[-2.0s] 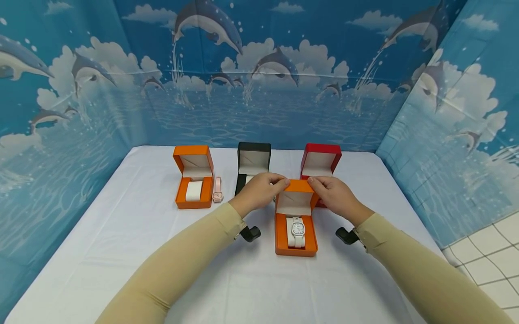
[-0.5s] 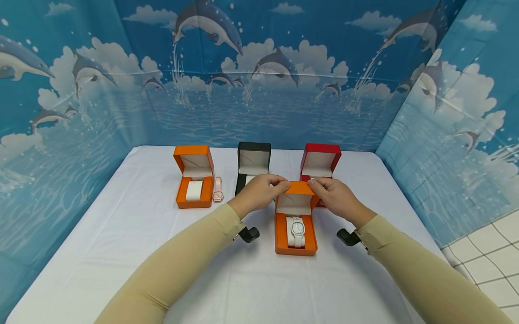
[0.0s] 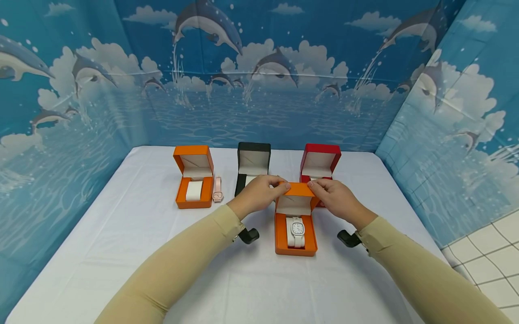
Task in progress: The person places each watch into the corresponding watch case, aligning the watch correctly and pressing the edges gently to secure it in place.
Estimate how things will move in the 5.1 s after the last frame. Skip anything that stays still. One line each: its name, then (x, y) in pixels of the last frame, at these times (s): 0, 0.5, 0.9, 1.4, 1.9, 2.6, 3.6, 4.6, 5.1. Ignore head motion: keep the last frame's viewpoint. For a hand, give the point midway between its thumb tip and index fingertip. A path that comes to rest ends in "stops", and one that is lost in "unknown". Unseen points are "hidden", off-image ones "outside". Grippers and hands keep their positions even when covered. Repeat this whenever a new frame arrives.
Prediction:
left hand: (298, 187) (299, 189) (298, 190) (298, 193) (298, 194) (298, 196) (298, 203) (298, 230) (296, 240)
right hand: (314, 187) (313, 188) (314, 190) (315, 192) (314, 194) (314, 196) (316, 203) (316, 231) (314, 241)

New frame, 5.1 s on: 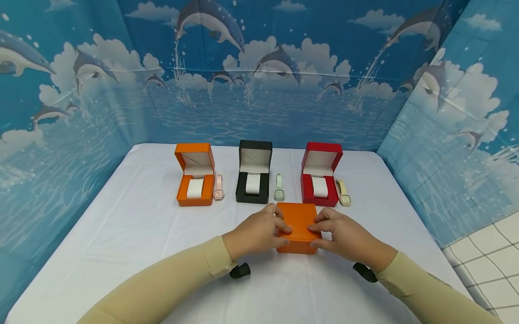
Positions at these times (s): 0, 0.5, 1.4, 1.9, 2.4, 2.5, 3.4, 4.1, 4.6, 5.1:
left hand: (298, 239) (295, 239) (210, 185) (198, 183) (201, 186) stops
right hand: (316, 240) (316, 240) (270, 199) (230, 184) (227, 190) (227, 191) (228, 196) stops

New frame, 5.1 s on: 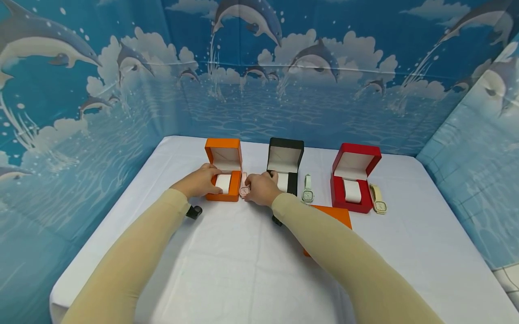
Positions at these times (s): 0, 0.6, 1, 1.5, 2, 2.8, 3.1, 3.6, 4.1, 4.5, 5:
pink watch: (244, 191) (244, 191) (244, 191) (245, 192) (245, 191) (244, 182) (244, 176) (247, 168) (254, 164) (257, 164) (263, 165)
white watch pillow: (223, 183) (223, 183) (223, 183) (223, 182) (223, 181) (222, 173) (222, 172) (225, 169) (232, 165) (237, 164) (246, 167)
left hand: (231, 182) (232, 182) (232, 183) (232, 182) (232, 183) (231, 174) (231, 171) (234, 167) (241, 164) (246, 162) (254, 165)
right hand: (253, 193) (252, 194) (252, 194) (252, 194) (252, 194) (252, 184) (251, 177) (254, 169) (260, 166) (264, 166) (269, 167)

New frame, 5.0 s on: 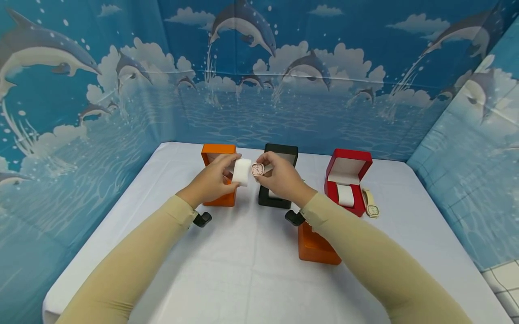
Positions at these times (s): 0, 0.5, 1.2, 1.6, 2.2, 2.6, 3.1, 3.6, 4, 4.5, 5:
white watch pillow: (242, 171) (248, 173) stops
left hand: (250, 169) (256, 172) (259, 173) stops

